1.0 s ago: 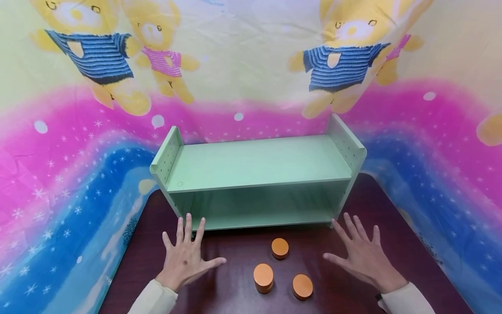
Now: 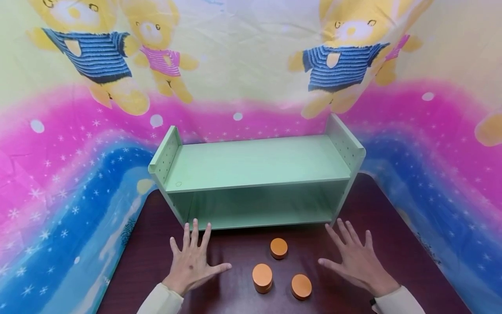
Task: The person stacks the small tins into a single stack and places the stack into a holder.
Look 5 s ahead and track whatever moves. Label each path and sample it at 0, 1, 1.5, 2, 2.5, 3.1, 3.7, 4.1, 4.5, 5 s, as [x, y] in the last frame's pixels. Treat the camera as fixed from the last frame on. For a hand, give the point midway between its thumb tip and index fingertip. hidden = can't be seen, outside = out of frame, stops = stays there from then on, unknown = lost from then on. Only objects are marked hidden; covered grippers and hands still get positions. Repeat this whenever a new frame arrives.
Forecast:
left hand: [222, 244] [229, 257] [232, 262] [235, 266] [239, 270] [243, 272] [247, 273] [251, 275] [255, 277] [258, 279]
right hand: [326, 242] [324, 250] [323, 254] [323, 259] [320, 264] [316, 273] [313, 278] [311, 279] [309, 281] [307, 283]

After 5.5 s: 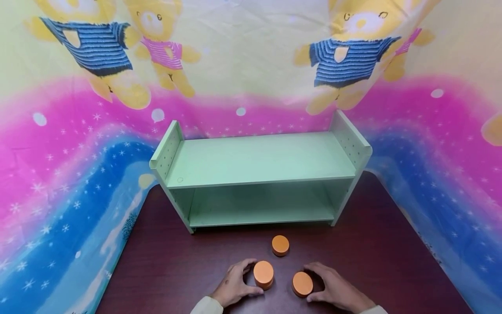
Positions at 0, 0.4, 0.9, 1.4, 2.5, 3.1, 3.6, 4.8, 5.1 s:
small round orange tin: [303, 283] [303, 283] [303, 284] [302, 283] [300, 277] [298, 275] [294, 273] [289, 266] [285, 266]
right hand: [306, 283] [304, 283] [303, 284] [303, 285] [301, 278] [298, 275] [295, 272] [288, 265] [286, 264]

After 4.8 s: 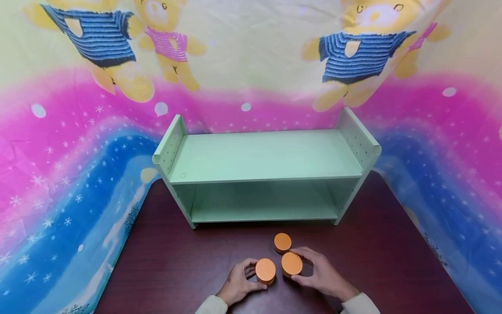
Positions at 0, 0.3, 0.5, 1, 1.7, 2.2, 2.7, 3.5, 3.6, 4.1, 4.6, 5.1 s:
small round orange tin: [292, 265] [288, 264] [286, 264] [285, 263] [279, 263] [274, 264] [270, 265] [268, 266] stops
right hand: [291, 264] [289, 263] [287, 263] [285, 262] [279, 263] [275, 263] [272, 266] stops

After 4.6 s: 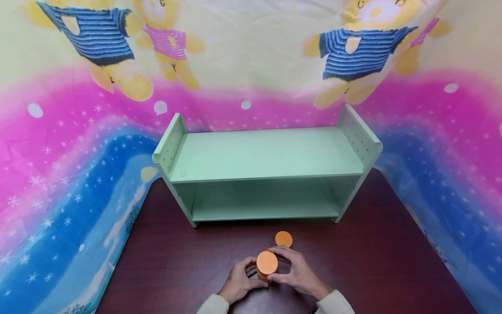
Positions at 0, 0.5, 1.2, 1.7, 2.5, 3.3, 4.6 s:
right hand: [269, 264] [270, 264] [273, 264] [277, 263] [287, 258] [290, 251] [291, 246]

